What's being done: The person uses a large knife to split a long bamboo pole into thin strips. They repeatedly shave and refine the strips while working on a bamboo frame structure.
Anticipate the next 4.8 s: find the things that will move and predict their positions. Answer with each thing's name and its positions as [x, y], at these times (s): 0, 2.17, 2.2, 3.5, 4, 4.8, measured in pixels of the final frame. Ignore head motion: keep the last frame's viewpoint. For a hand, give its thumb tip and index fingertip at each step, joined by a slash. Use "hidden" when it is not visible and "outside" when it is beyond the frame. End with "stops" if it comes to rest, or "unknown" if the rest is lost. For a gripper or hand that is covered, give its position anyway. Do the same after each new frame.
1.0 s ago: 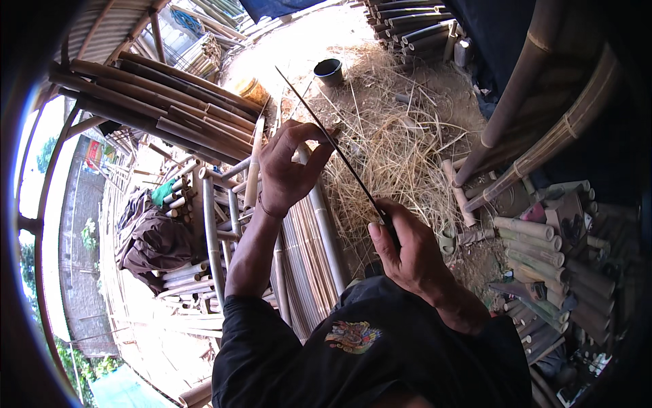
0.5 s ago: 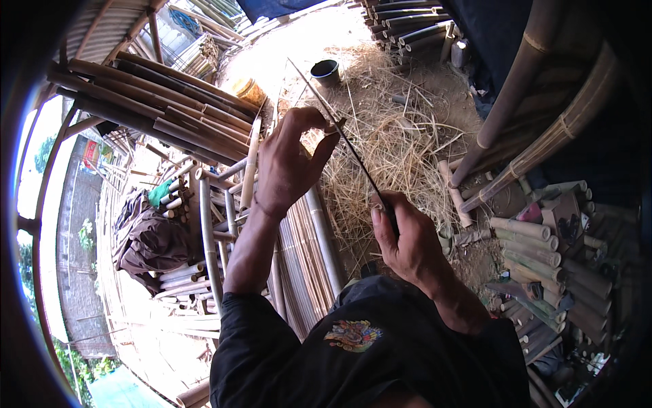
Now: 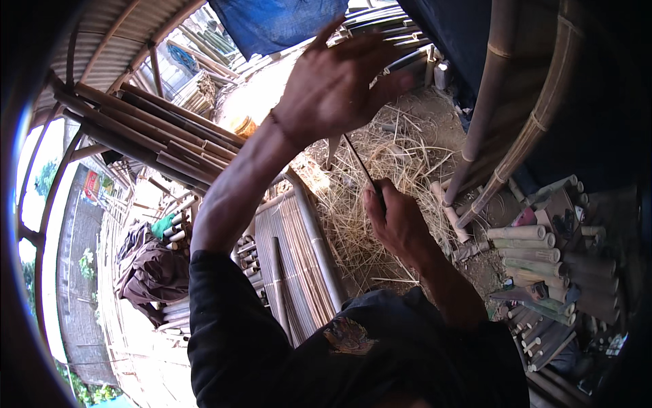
large knife with wooden handle: [363, 169] [323, 103] [326, 102] [356, 195] [344, 206] [360, 224]
long bamboo strip: [333, 149] [317, 123] [319, 122] [308, 124] [300, 153] [325, 179]
thin split bamboo strip: hidden [299, 58] [301, 56] [310, 103] [305, 131] [322, 158]
left hand: [411, 84]/[409, 51] [276, 9]/[275, 14] [281, 11]/[280, 17] [278, 64]/[276, 55] [320, 146]/[317, 149] [340, 175]/[339, 178]
right hand: [369, 188]/[373, 191] [318, 122]/[338, 121] [319, 122]/[339, 121] [361, 202]/[370, 203] [344, 214]/[355, 216] [360, 232]/[368, 236]

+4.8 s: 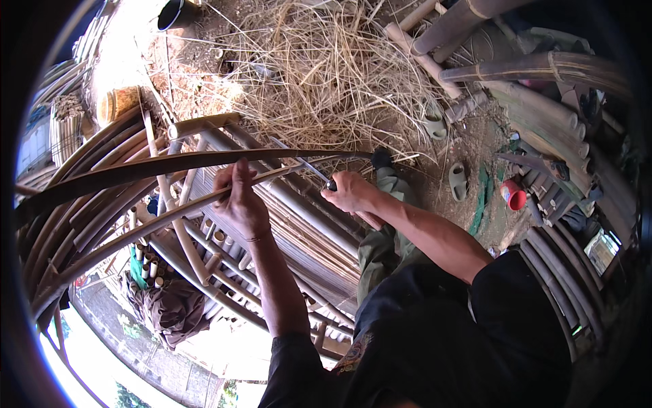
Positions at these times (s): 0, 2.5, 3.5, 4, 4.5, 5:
large knife with wooden handle: [318, 174] [413, 182] [239, 134] [325, 105] [326, 102] [300, 89]
long bamboo strip: [219, 194] [235, 382] [159, 176] [175, 158] [221, 159] [246, 279]
thin split bamboo strip: [183, 161] [279, 250] stops
left hand: [237, 161]/[239, 165] [217, 407]/[229, 403] [102, 257]/[137, 245] [111, 235]/[142, 227] [135, 231]/[165, 226] [217, 354]/[230, 346]
right hand: [326, 192]/[340, 184] [418, 200]/[423, 205] [262, 148]/[270, 140] [338, 115]/[348, 111] [340, 107]/[350, 110] [279, 104]/[289, 113]

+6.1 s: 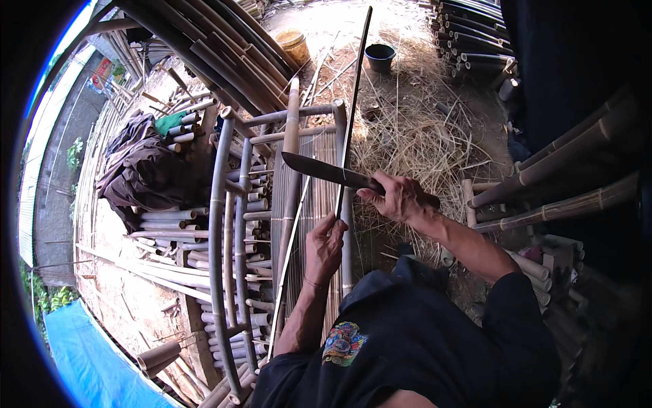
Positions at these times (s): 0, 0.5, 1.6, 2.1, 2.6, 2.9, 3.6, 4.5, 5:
large knife with wooden handle: [344, 177] [376, 142] [434, 91] [490, 43] [399, 122] [405, 118] [406, 141] [459, 73] [499, 46]
long bamboo strip: [340, 197] [366, 194] [409, 169] [385, 188] [402, 142] [407, 143] [415, 131] [431, 149] [416, 162]
left hand: [341, 222]/[344, 223] [358, 254]/[357, 240] [383, 267]/[385, 249] [351, 298]/[350, 292] [400, 168]/[399, 164] [405, 180]/[401, 174] [411, 202]/[406, 194] [401, 254]/[396, 244] [373, 294]/[374, 288]
right hand: [359, 201]/[376, 191] [391, 166]/[403, 164] [445, 106]/[452, 110] [491, 58]/[494, 74] [414, 151]/[422, 149] [423, 138]/[429, 141] [436, 133]/[437, 130] [468, 92]/[468, 103] [502, 62]/[503, 76]

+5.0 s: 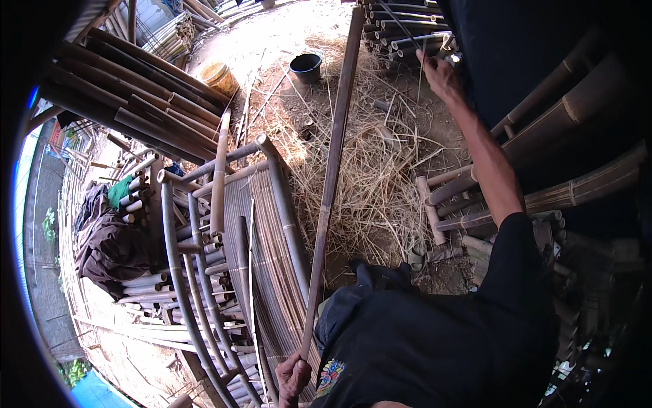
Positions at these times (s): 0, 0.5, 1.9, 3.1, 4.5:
large knife with wooden handle: [407, 34] [287, 238] [365, 74] [309, 176] [343, 126]
long bamboo strip: [326, 209] [297, 203] [309, 209] [315, 202] [336, 204]
left hand: [301, 358]/[306, 347] [286, 245]/[301, 237] [292, 321]/[306, 314] [311, 290]/[309, 270] [314, 341]/[316, 324]
right hand: [413, 55]/[422, 70] [313, 242]/[327, 215] [388, 102]/[397, 112] [332, 193]/[349, 179] [368, 140]/[380, 137]

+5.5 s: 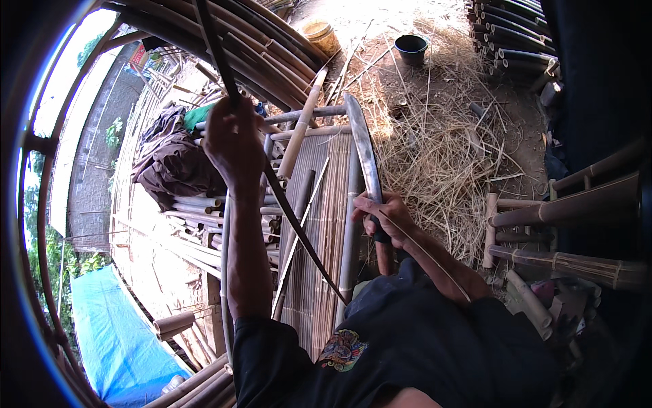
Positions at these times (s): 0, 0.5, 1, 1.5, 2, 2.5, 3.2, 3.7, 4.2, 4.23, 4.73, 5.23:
large knife with wooden handle: [372, 178] [366, 168] [387, 141] [314, 201] [299, 224] [323, 195] [409, 72] [269, 259] [310, 166] [313, 163] [362, 110] [278, 178]
long bamboo strip: [267, 168] [261, 175] [317, 229] [307, 221] [296, 242] [308, 240] [313, 232] [278, 240] [303, 236] [304, 236] [332, 234] [281, 239]
left hand: [252, 103]/[245, 99] [279, 160]/[291, 150] [334, 262]/[321, 237] [304, 245]/[311, 255] [291, 273]/[298, 264] [277, 309]/[285, 308] [267, 318]/[276, 309] [268, 270]/[280, 257] [269, 310]/[282, 294] [268, 312]/[282, 296] [270, 326]/[281, 312] [266, 259]/[283, 242]
right hand: [361, 198]/[360, 203] [353, 165]/[346, 178] [370, 152]/[372, 161] [327, 217]/[345, 204] [309, 242]/[331, 229] [326, 221]/[356, 211] [413, 116]/[445, 125] [279, 277]/[301, 262] [320, 205]/[355, 199] [323, 202]/[358, 196] [359, 153]/[382, 158] [271, 216]/[288, 212]

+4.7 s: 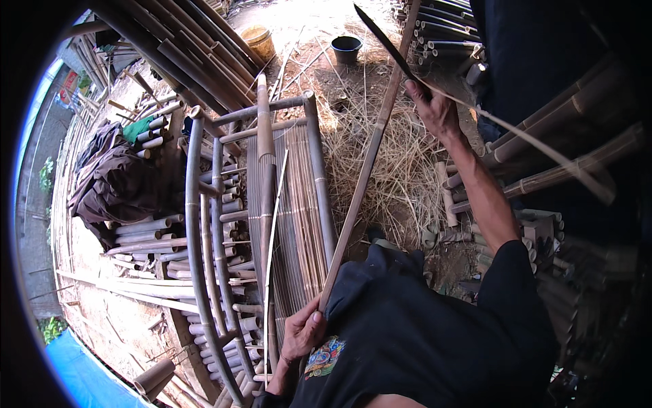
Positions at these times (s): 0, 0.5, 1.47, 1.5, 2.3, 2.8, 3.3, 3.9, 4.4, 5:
large knife with wooden handle: [397, 57] [341, 102] [359, 93] [362, 90] [386, 133] [398, 97] [421, 68] [419, 66] [371, 161] [409, 75]
long bamboo strip: [364, 178] [334, 178] [357, 149] [360, 149] [377, 148] [393, 140] [394, 140] [399, 143] [375, 140] [399, 142]
left hand: [318, 313]/[321, 293] [322, 205]/[328, 188] [346, 231]/[344, 214] [348, 235]/[346, 218] [386, 171]/[380, 170] [395, 197]/[387, 187] [374, 253]/[372, 246] [377, 225]/[391, 223] [384, 178]/[380, 179] [382, 245]/[382, 230]
right hand: [401, 87]/[406, 98] [335, 141]/[342, 145] [381, 115]/[393, 117] [385, 111]/[396, 114] [409, 142]/[415, 136] [415, 113]/[421, 117] [435, 90]/[437, 100] [408, 77]/[410, 89] [392, 165]/[399, 149] [424, 92]/[429, 100]

